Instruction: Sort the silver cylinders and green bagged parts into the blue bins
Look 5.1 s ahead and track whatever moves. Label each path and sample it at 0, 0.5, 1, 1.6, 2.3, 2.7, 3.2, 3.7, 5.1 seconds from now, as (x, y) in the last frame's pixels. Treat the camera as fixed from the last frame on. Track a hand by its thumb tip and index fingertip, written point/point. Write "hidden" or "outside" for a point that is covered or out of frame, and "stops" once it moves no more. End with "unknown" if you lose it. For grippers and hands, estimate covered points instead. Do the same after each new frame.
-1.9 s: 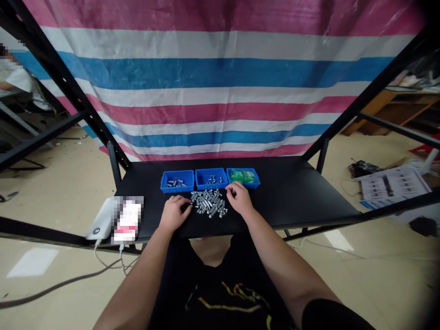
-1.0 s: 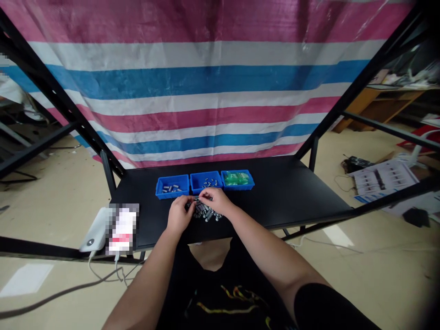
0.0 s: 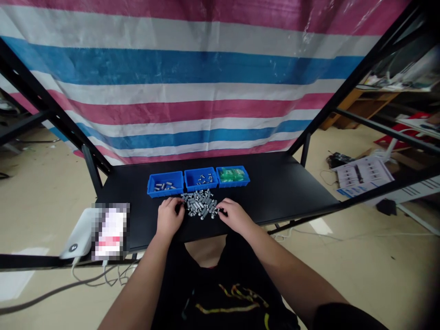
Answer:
small silver part: (217, 211) (212, 184) hidden hidden hidden hidden hidden hidden hidden
silver cylinder: hidden hidden (178, 203) (162, 187) hidden hidden hidden hidden hidden
small silver part: hidden hidden hidden (215, 212) (218, 179) hidden hidden hidden hidden
left hand: (181, 205)/(184, 202) (178, 205)/(183, 198) (177, 204)/(179, 202) (167, 184)/(167, 184) (194, 214)/(195, 214) (214, 203)/(219, 199) (215, 201)/(220, 200) (218, 198)/(217, 196) (175, 207)/(177, 205)
right hand: (221, 213)/(216, 210) (214, 186)/(214, 187) (220, 191)/(220, 192) (217, 214)/(217, 214) (219, 181)/(218, 181) (243, 191)/(242, 192) (239, 193)/(239, 194) (225, 214)/(225, 208) (211, 179)/(211, 177)

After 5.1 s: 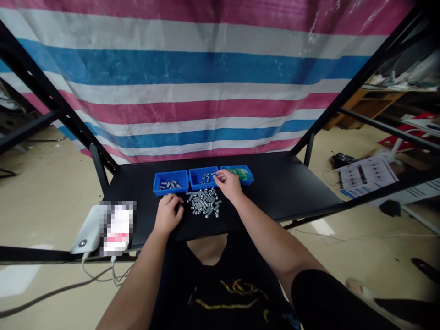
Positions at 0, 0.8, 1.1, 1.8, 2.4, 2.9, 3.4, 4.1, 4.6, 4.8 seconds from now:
silver cylinder: hidden hidden (187, 202) (172, 181) hidden hidden hidden hidden hidden hidden
left hand: (181, 205)/(183, 203) (189, 207)/(190, 205) (188, 204)/(188, 203) (172, 182)/(172, 179) (174, 206)/(176, 205) (176, 207)/(179, 206) stops
right hand: (216, 178)/(216, 176) (225, 192)/(226, 194) (224, 194)/(224, 195) (220, 198)/(220, 199) (221, 184)/(222, 185) (220, 188)/(222, 189) (221, 202)/(218, 201) (223, 200)/(222, 200) (224, 200)/(221, 197) (223, 199)/(221, 196)

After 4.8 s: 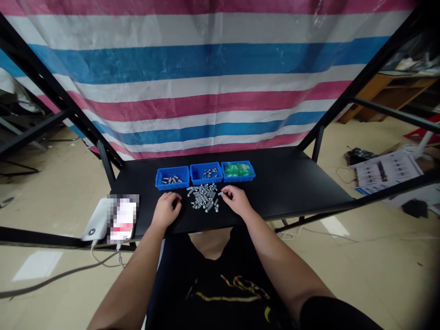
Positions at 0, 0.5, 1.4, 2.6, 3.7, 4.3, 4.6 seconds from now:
silver cylinder: (220, 193) (195, 182) hidden hidden hidden hidden hidden
small silver part: hidden hidden (216, 207) (214, 177) hidden hidden hidden
small silver part: hidden hidden hidden hidden (217, 187) (211, 172) (212, 169)
right hand: (223, 194)/(222, 191) (198, 183)/(197, 181) (218, 212)/(217, 202) (214, 177)/(215, 177) (219, 188)/(217, 187) (213, 174)/(211, 173) (212, 170)/(211, 167)

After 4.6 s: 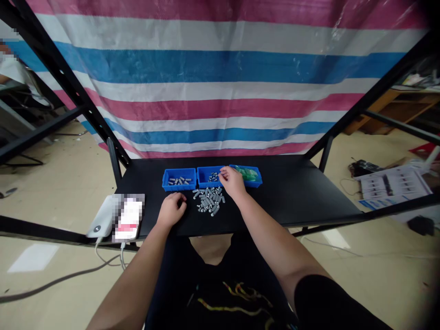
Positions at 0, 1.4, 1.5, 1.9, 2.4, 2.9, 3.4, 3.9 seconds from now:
right hand: (220, 174)/(219, 171) (195, 175)/(195, 174) (199, 173)/(199, 173) (222, 199)/(220, 195) (224, 200)/(222, 196) (229, 201)/(225, 195) (223, 200)/(224, 197) (224, 199)/(226, 198)

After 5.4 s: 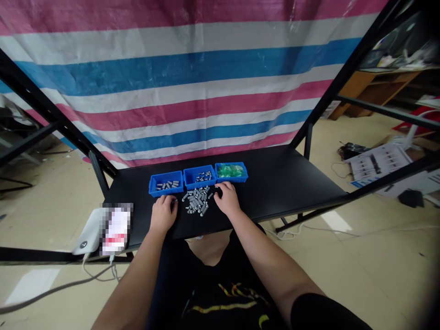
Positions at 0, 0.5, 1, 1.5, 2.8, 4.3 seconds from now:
silver cylinder: (173, 202) (164, 184) hidden hidden hidden hidden
silver cylinder: hidden (210, 195) (197, 186) hidden hidden hidden
left hand: (176, 202)/(176, 200) (165, 185)/(166, 180) (167, 210)/(169, 209) (175, 209)/(176, 204) (170, 195)/(173, 192) (184, 202)/(184, 201)
right hand: (217, 193)/(214, 186) (214, 195)/(210, 191) (199, 188)/(199, 186) (203, 188)/(200, 189) (211, 195)/(210, 195) (221, 180)/(220, 181)

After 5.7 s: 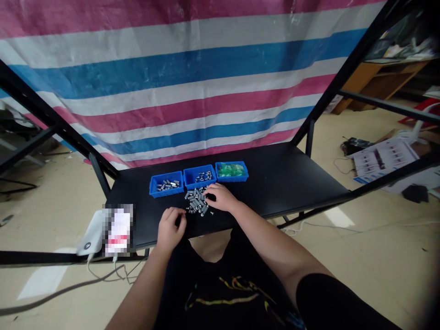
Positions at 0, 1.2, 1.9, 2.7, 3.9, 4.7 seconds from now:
silver cylinder: hidden hidden hidden (209, 203) (182, 179) hidden
left hand: (186, 217)/(188, 216) (205, 215)/(213, 213) (192, 188)/(195, 185) (184, 210)/(190, 204) (178, 211)/(181, 209) (185, 206)/(186, 206)
right hand: (207, 199)/(203, 196) (222, 185)/(220, 186) (215, 194)/(211, 189) (211, 204)/(208, 200) (183, 181)/(182, 179) (210, 202)/(206, 202)

